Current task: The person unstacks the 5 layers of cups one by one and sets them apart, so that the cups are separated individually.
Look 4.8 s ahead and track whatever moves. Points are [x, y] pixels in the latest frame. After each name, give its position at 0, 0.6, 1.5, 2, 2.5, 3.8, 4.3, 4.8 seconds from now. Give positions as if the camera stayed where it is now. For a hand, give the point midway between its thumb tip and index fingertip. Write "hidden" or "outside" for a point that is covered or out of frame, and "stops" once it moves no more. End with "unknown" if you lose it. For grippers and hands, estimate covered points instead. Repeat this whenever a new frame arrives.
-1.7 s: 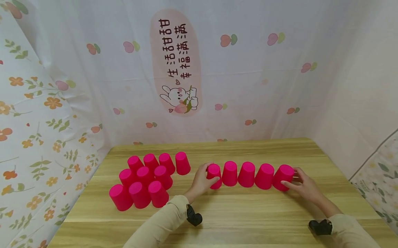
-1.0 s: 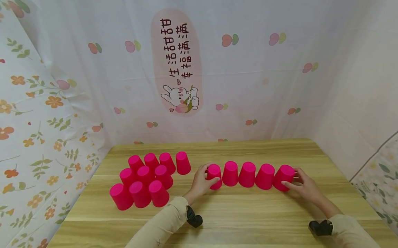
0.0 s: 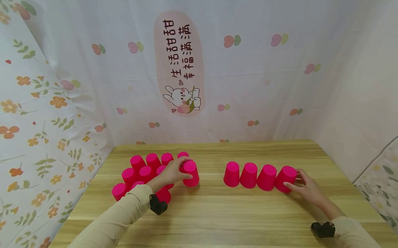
pink plastic cup: [190, 173] [182, 177] stops
pink plastic cup: [231, 174] [231, 174] [231, 174] [231, 174] [231, 174] [227, 175] [202, 178] [184, 188]
left hand: [194, 169] [185, 175] [184, 173] [202, 163] [230, 163] [232, 170] [207, 174] [188, 184]

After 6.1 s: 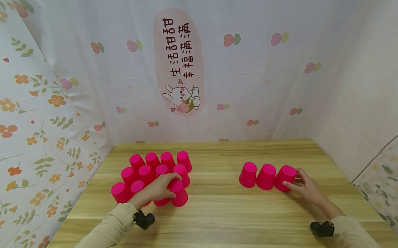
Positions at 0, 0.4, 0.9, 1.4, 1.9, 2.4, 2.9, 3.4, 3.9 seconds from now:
pink plastic cup: [248, 175] [248, 175] [248, 175] [248, 175] [248, 175] [249, 176] [246, 177] [229, 168] [206, 163]
left hand: [181, 189] [185, 185] [208, 178] [241, 171] [258, 166] [255, 170] [253, 172] [235, 163] [212, 157]

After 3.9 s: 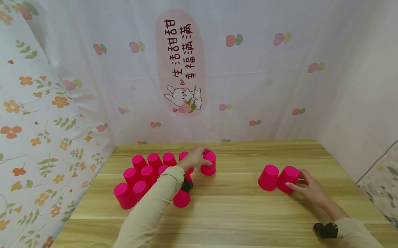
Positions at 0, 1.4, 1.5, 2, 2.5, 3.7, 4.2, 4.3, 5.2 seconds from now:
pink plastic cup: [269, 178] [269, 178] [269, 178] [269, 178] [269, 178] [269, 179] [265, 183] [263, 184] [235, 187]
left hand: [214, 158] [207, 154] [209, 152] [233, 153] [260, 164] [276, 173] [271, 177] [269, 177] [242, 181]

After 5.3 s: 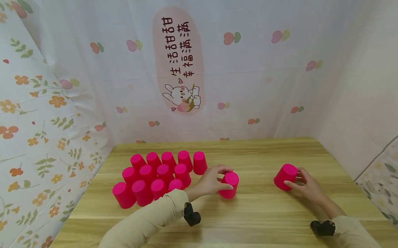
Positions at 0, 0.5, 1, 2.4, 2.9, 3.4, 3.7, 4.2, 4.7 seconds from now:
pink plastic cup: [229, 185] [205, 174] [198, 175] [198, 177] [198, 177] [198, 178] [198, 178] [198, 177] [198, 173]
pink plastic cup: [286, 177] [285, 177] [285, 177] [285, 177] [285, 177] [270, 170] [249, 173] [218, 185] [201, 193]
left hand: [236, 179] [210, 169] [201, 169] stops
right hand: [292, 178] [292, 178] [292, 178] [292, 178] [292, 177] [277, 171] [254, 175] [221, 186] [203, 193]

